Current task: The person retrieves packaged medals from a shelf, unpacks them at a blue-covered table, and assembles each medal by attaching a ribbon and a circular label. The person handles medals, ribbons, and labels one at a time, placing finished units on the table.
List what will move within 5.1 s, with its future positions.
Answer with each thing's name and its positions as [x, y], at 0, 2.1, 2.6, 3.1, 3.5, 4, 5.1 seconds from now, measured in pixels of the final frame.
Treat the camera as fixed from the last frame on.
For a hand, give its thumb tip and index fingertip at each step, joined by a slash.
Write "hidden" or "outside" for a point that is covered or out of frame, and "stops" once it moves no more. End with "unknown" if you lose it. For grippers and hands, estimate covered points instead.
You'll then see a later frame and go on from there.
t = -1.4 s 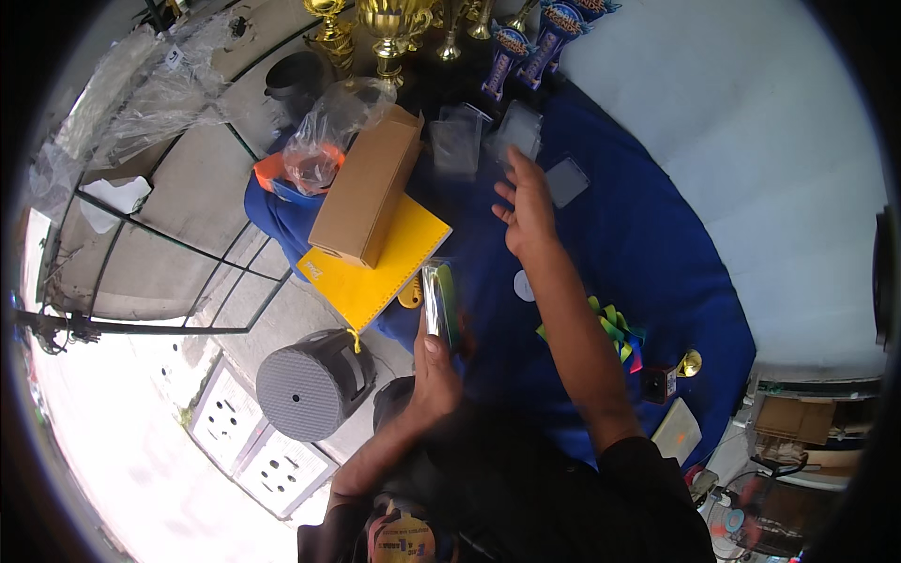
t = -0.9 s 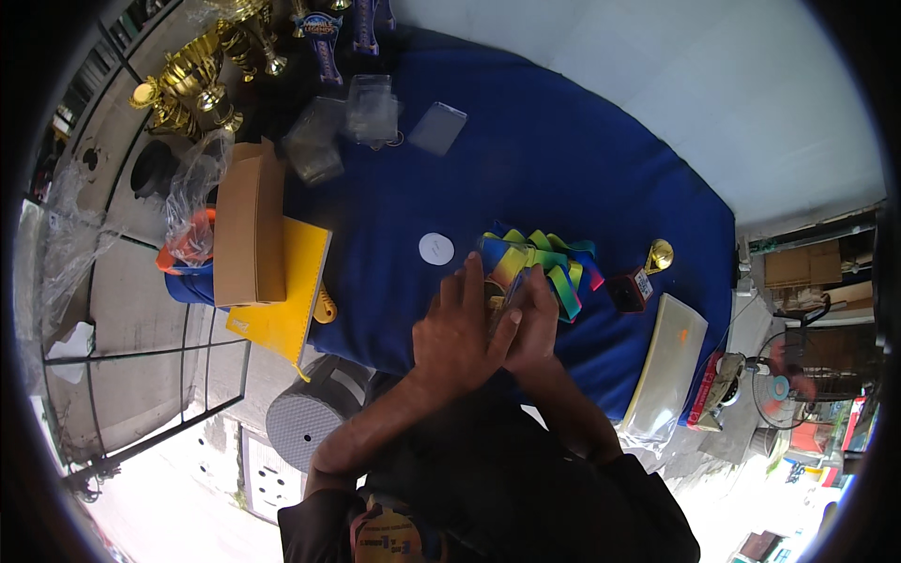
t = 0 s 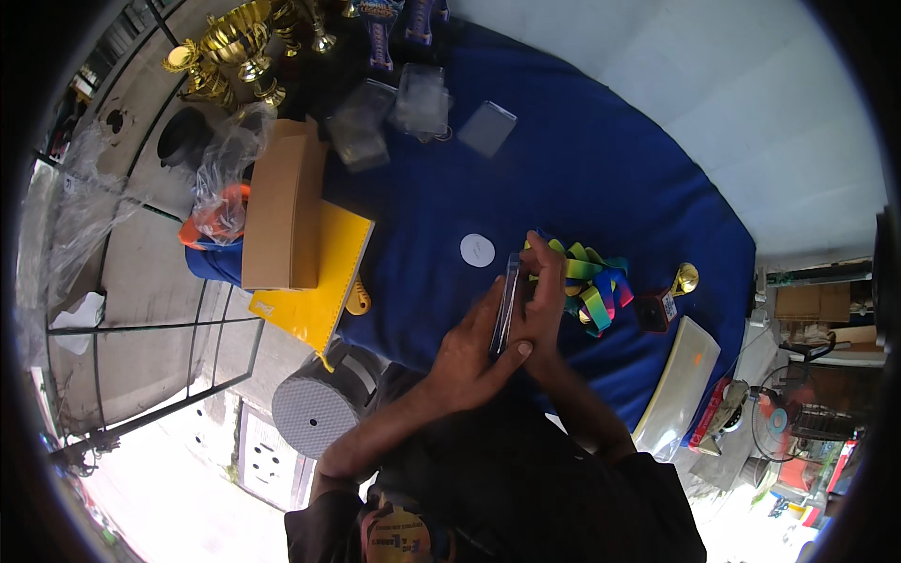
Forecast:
clear plastic medal case: [504, 304] [429, 102] stops
gold medal with rainbow ribbon: hidden [592, 316] [620, 305] [614, 345] [623, 352] [636, 363] [636, 363]
round white champion label: [477, 251] hidden hidden [466, 266] [566, 351] [598, 359] [567, 365]
round white champion label: hidden hidden hidden hidden [574, 348] [507, 307] [495, 287]
left hand: [518, 340]/[501, 275] [460, 261]/[467, 236] [452, 252]/[459, 242] [478, 265]/[478, 245] [572, 357]/[566, 337] [492, 305]/[492, 284] [556, 376]/[560, 354]
right hand: [514, 274]/[528, 239] [596, 304]/[604, 280] [596, 316]/[615, 300] [599, 340]/[605, 331] [590, 360]/[590, 351] [607, 358]/[607, 345] [576, 367]/[582, 358]

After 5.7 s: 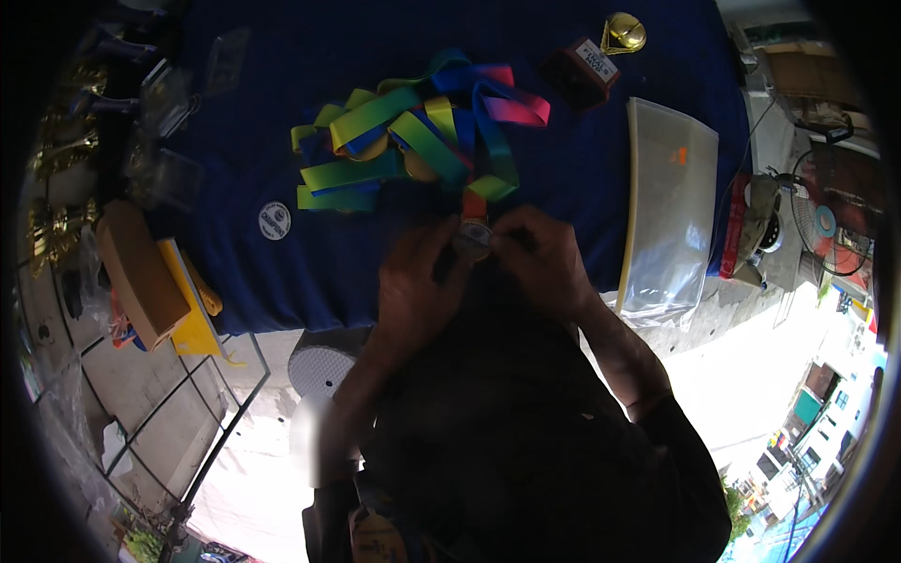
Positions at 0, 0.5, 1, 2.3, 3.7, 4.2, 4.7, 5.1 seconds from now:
round white champion label: [473, 239] [481, 259] [472, 265] [473, 266] [481, 287] [462, 301] [457, 311] [465, 309]
left hand: [469, 256]/[459, 223] [476, 278]/[474, 247] [466, 283]/[463, 252] [457, 291]/[463, 260] [474, 311]/[473, 280] [445, 319]/[437, 310] [441, 320]/[431, 307] [450, 316]/[441, 298]
right hand: [494, 241]/[494, 228] [514, 253]/[497, 233] [507, 264]/[478, 242] [489, 283]/[483, 256] [493, 295]/[493, 299] [478, 307]/[481, 330] [476, 325]/[498, 341] [489, 305]/[501, 279]

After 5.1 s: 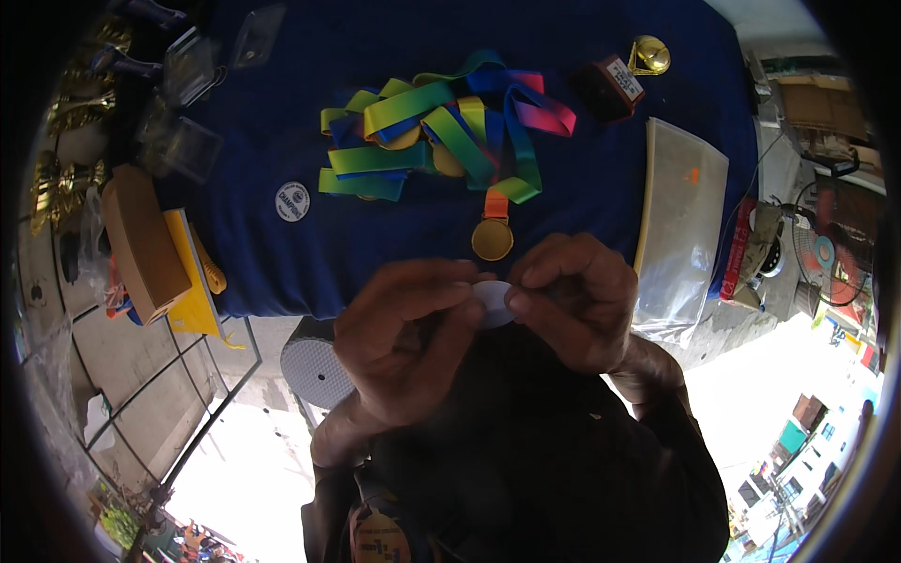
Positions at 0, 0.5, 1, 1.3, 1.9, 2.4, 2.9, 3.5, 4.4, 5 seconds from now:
round white champion label: [490, 303] [486, 303] [490, 285] [496, 259] [495, 247] stops
left hand: [474, 308]/[470, 289] [465, 302]/[460, 277] [468, 276]/[473, 263] [475, 269]/[471, 259] [474, 260]/[473, 237] [476, 258]/[477, 237] stops
right hand: [513, 301]/[526, 276] [505, 292]/[514, 275] [517, 287]/[512, 274] [519, 269]/[519, 255] [516, 250]/[523, 236] [520, 253]/[516, 242] [516, 252]/[507, 239] stops

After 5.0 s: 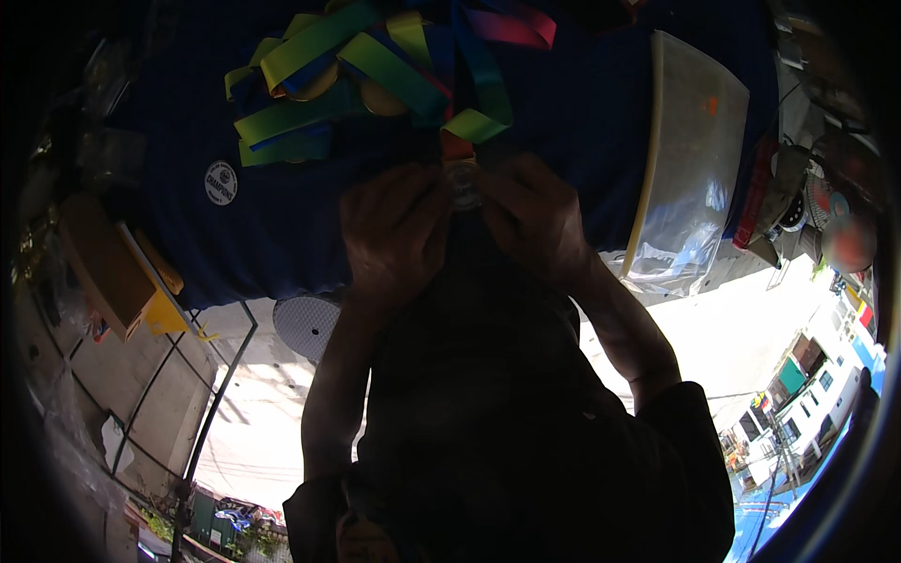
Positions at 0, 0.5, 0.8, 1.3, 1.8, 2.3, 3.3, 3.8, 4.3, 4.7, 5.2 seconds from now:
round white champion label: [463, 187] [464, 187] [462, 186] [460, 192] [464, 188] [458, 175] [455, 174] [461, 168] [461, 167] [458, 167] [463, 181]
left hand: [445, 199]/[447, 186] [445, 199]/[448, 183] [444, 200]/[448, 184] [465, 205]/[455, 167] [467, 208]/[443, 156] [440, 196]/[445, 158] [445, 196]/[441, 158] outside outside unknown
right hand: [490, 192]/[476, 176] [491, 194]/[478, 177] [492, 196]/[476, 175] [487, 194]/[459, 177] [487, 192]/[463, 176] [489, 165]/[466, 153] [475, 169]/[483, 153] [475, 167]/[487, 149] stops

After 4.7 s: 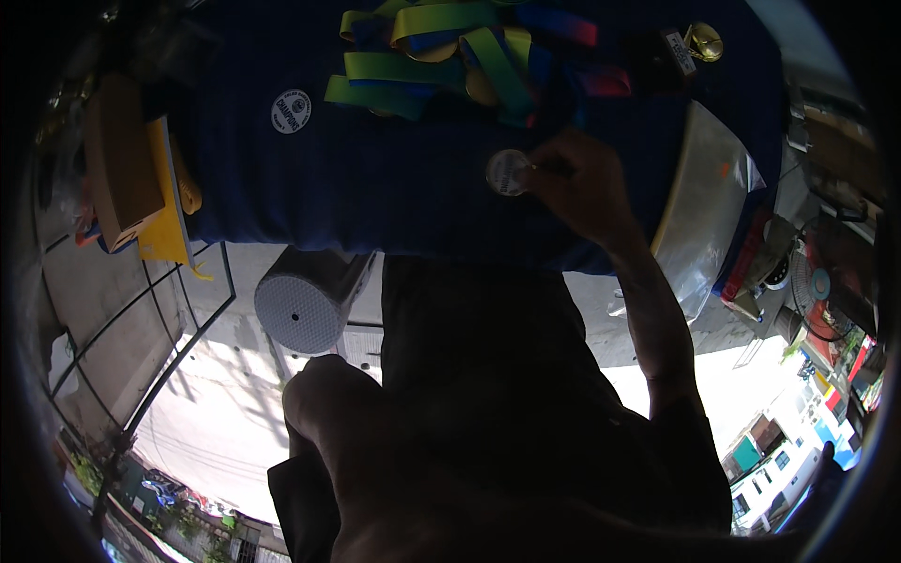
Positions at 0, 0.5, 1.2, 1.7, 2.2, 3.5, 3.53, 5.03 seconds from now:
gold medal with rainbow ribbon: [508, 172] [511, 185] [511, 177] [506, 175] [508, 176] [510, 190] [509, 185] [502, 186]
round white champion label: [508, 172] [511, 185] [511, 177] [506, 175] [507, 174] [510, 190] [509, 185] [502, 186]

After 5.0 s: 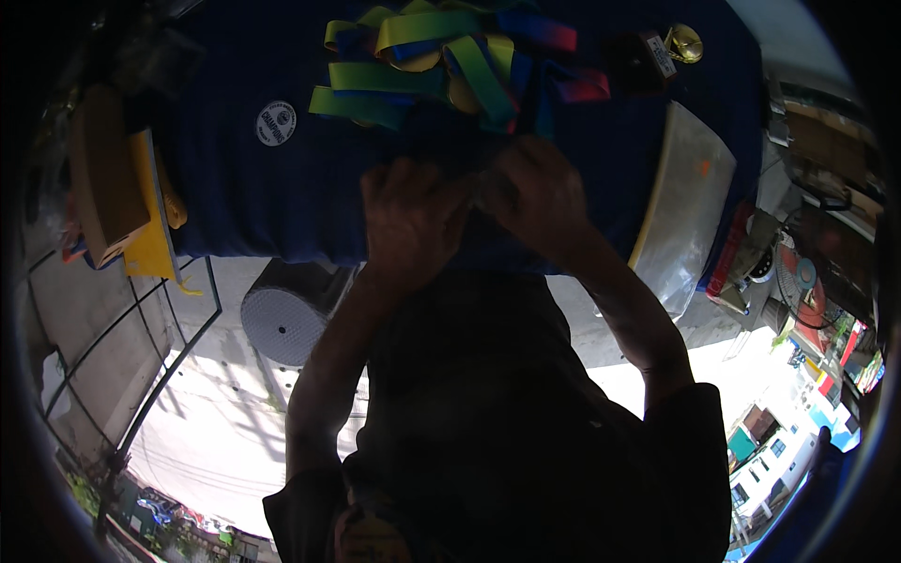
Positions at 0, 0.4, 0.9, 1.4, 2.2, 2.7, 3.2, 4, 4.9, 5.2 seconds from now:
white label backing paper: hidden hidden hidden hidden hidden hidden hidden hidden [270, 222] [249, 177]
left hand: [465, 197]/[472, 183] [467, 198]/[474, 180] [480, 214]/[474, 182] [481, 216]/[481, 178] [479, 220]/[485, 182] [480, 218]/[478, 186] [481, 215]/[482, 180] [484, 205]/[478, 178] [278, 225]/[192, 168] [86, 162]/[59, 170]
right hand: [490, 183]/[504, 176] [487, 189]/[499, 181] [499, 188]/[498, 177] [498, 205]/[484, 193] [507, 208]/[494, 192] [508, 205]/[499, 193] [515, 196]/[504, 185] [510, 189]/[507, 178] [289, 205]/[291, 187] [255, 175]/[254, 161]

